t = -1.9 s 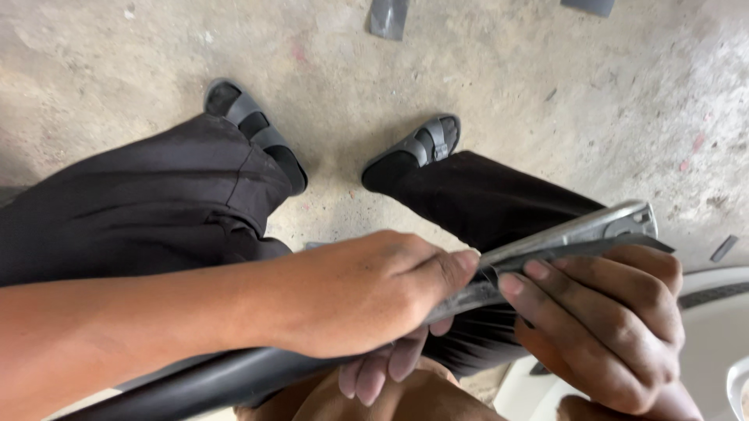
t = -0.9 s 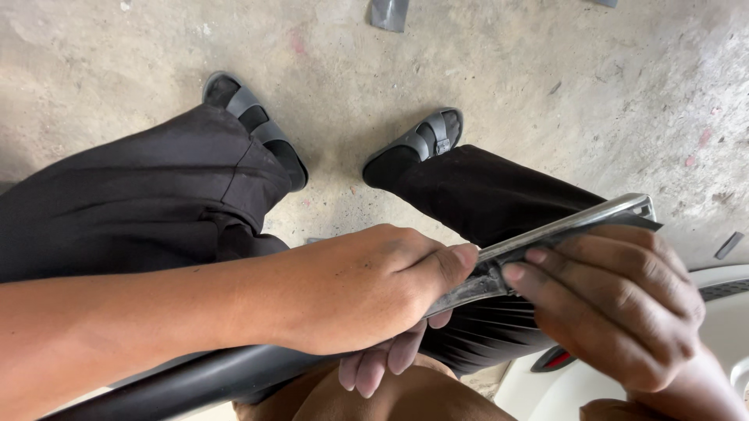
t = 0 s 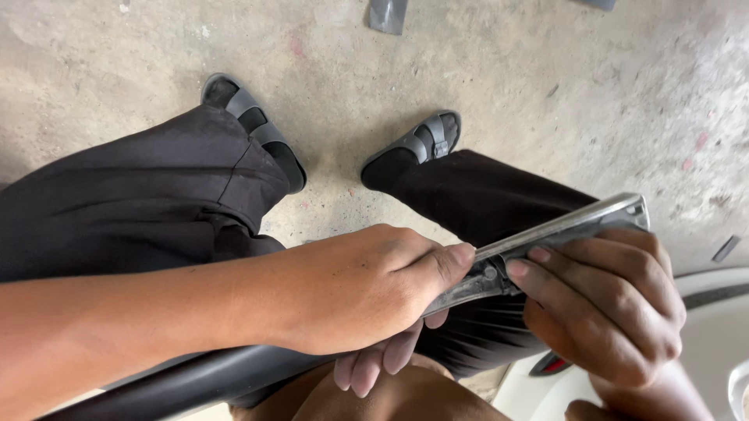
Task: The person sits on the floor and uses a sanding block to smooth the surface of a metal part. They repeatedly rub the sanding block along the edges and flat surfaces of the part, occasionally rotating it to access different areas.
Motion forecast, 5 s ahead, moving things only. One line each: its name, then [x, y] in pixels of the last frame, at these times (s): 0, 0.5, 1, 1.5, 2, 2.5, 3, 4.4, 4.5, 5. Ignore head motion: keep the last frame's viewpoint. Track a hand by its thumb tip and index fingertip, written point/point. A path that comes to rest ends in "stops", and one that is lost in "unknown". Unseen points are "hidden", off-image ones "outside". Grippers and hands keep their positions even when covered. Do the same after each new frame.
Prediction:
long metal rail with holed end: [477, 278] [469, 279] [468, 283] [476, 281] [471, 279] [539, 225] [536, 226] [500, 238] [494, 233] [493, 251]
folded dark gray sandpaper: [568, 237] [563, 247] [558, 247] [567, 245] [588, 227] [588, 228] [577, 228] [499, 318] [496, 324] [471, 331]
left hand: [463, 247]/[421, 330] [455, 249]/[402, 336] [463, 247]/[424, 335] [487, 235]/[422, 351] [497, 233]/[440, 327] [516, 243]/[478, 318] [509, 251]/[464, 310] [473, 264]/[433, 307] [471, 266]/[430, 308] [483, 281]/[435, 316]
right hand: [527, 276]/[519, 272] [509, 301]/[510, 283] [481, 276]/[483, 258] [516, 323]/[507, 285] [559, 398]/[523, 279] [543, 360]/[518, 273] [491, 304]/[469, 268] [518, 287]/[538, 290] [518, 284]/[538, 290] [500, 274]/[514, 290]

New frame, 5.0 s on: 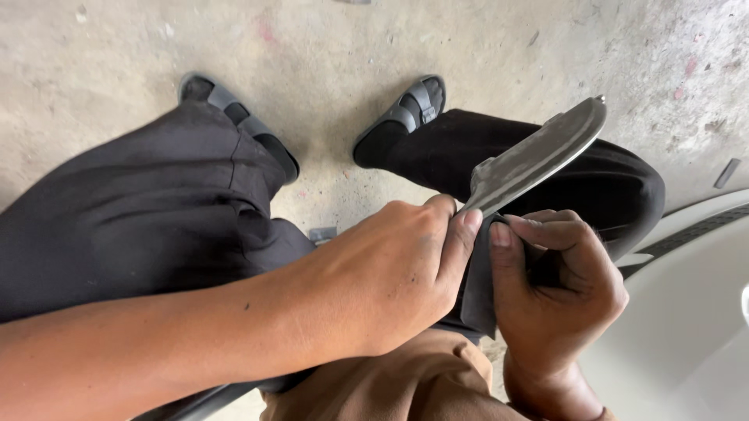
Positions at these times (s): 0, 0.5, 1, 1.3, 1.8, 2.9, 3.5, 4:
long metal rail with holed end: [489, 193] [495, 201] [495, 206] [492, 210] [506, 202] [441, 217] [439, 209] [428, 210]
folded dark gray sandpaper: [480, 278] [585, 221] [594, 182] [611, 191] [682, 201] hidden [678, 268] [641, 228]
left hand: [483, 222]/[443, 266] [470, 240]/[432, 287] [527, 240]/[453, 301] [533, 240]/[449, 306] [515, 233]/[451, 314] [430, 188]/[417, 234] [436, 254]/[404, 241] [421, 260]/[400, 240]
right hand: [501, 219]/[516, 232] [551, 237]/[562, 248] [495, 267]/[506, 259] [510, 259]/[522, 255] [595, 255]/[599, 252] unknown

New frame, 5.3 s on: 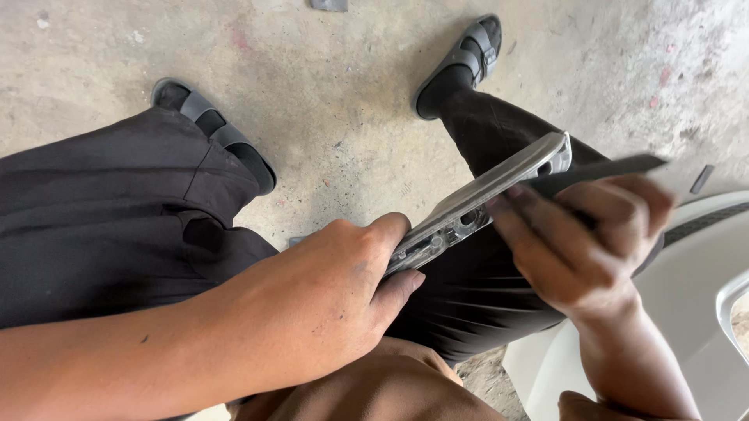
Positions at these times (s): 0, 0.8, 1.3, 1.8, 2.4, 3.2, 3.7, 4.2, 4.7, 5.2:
long metal rail with holed end: [442, 228] [442, 230] [438, 240] [435, 236] [438, 229] [440, 226] [443, 240] [442, 235] [441, 239] [435, 241]
folded dark gray sandpaper: [579, 177] [576, 178] [547, 298] [497, 269] [529, 243] [525, 228] [523, 238] [534, 241] [512, 251] [490, 260]
left hand: [423, 285]/[384, 283] [420, 289]/[382, 285] [420, 295]/[381, 286] [417, 295]/[380, 279] [415, 300]/[381, 287] [423, 294]/[392, 286] [421, 304]/[391, 293] [422, 312]/[381, 305] [421, 314]/[384, 302] [414, 304]/[388, 301]
right hand: [507, 205]/[507, 201] [500, 207]/[498, 206] [572, 294]/[575, 287] [479, 250]/[488, 242] [483, 248]/[471, 239] [485, 253]/[472, 233] [482, 259]/[476, 245] [487, 258]/[476, 247] [488, 247]/[470, 238] [464, 246]/[478, 230]

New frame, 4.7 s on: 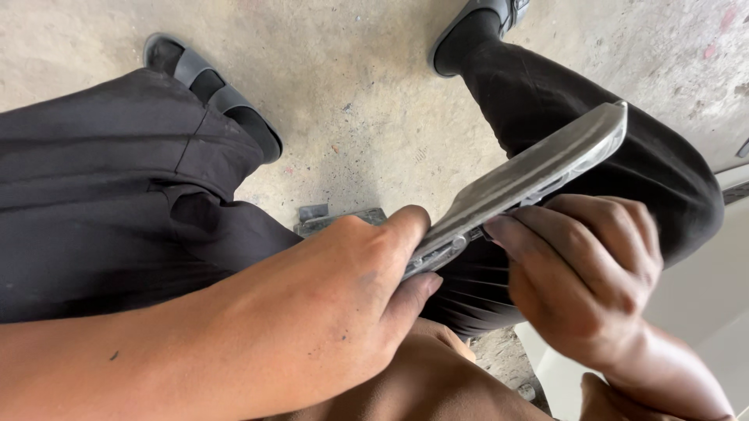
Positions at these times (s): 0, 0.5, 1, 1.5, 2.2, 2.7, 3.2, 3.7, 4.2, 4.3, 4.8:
long metal rail with holed end: [466, 216] [458, 219] [462, 211] [473, 218] [474, 216] [475, 223] [476, 230] stops
folded dark gray sandpaper: [548, 229] [521, 240] [548, 234] [576, 228] hidden hidden hidden hidden hidden hidden hidden
left hand: [441, 303]/[399, 287] [433, 291]/[403, 286] [431, 287]/[397, 278] [443, 310]/[412, 279] [450, 311]/[415, 283] [462, 322]/[424, 293] [448, 318]/[404, 303] [450, 320]/[406, 306] [452, 313]/[405, 300] [459, 315]/[410, 304] [456, 316]/[411, 302]
right hand: [520, 225]/[499, 215] [491, 223]/[508, 205] [495, 215]/[500, 209] [517, 245]/[509, 233] [513, 239]/[508, 227] [513, 234]/[506, 228] [522, 236]/[517, 228] [530, 229]/[526, 226] [523, 224]/[517, 222] [528, 242]/[514, 234] [532, 253]/[523, 236]

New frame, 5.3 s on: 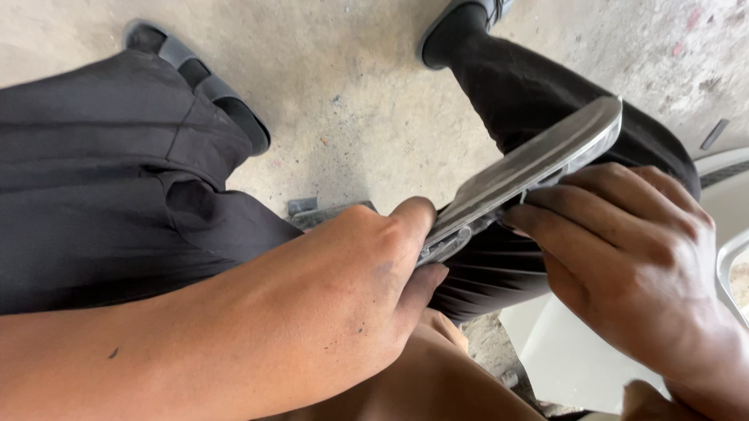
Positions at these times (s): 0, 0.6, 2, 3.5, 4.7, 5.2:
long metal rail with holed end: [470, 206] [469, 205] [469, 207] [392, 186] [413, 190] [414, 191]
folded dark gray sandpaper: [515, 203] [510, 207] [565, 261] outside outside outside
left hand: [447, 292]/[403, 281] [445, 302]/[395, 282] [448, 286]/[403, 270] [367, 243]/[339, 206] [400, 245]/[365, 230] [400, 245]/[365, 228]
right hand: [523, 221]/[510, 215] [528, 219]/[512, 212] [570, 271]/[580, 245] outside outside outside

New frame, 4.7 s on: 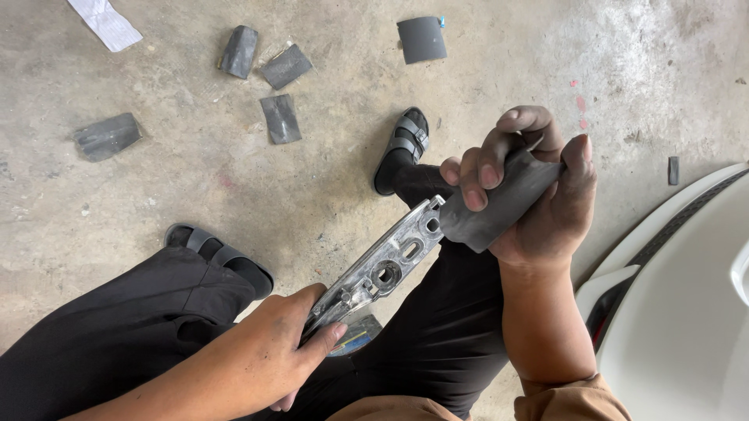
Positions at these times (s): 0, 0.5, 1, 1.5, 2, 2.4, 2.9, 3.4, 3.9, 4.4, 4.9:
long metal rail with holed end: [355, 290] [355, 290] [356, 291] [363, 289] [367, 283] stops
folded dark gray sandpaper: [501, 205] [497, 202] [505, 198] [507, 297] [486, 216] [455, 302] [440, 301] [427, 309] [429, 303] [430, 318] [399, 332]
left hand: [349, 331]/[330, 329] [349, 331]/[329, 328] [349, 331]/[329, 328] [356, 327]/[333, 333] [364, 332]/[337, 332] [365, 334]/[340, 338] [363, 334]/[343, 339] [362, 338]/[339, 341] [368, 338]/[347, 341] stops
right hand: [590, 141]/[512, 139] [595, 157]/[518, 152] [606, 188]/[513, 150] [475, 279]/[481, 251] [452, 277]/[435, 272] [444, 298]/[444, 284] [420, 291]/[442, 272] [405, 283]/[412, 281] [410, 279]/[412, 281] [410, 286]/[414, 286] [406, 273]/[413, 277]

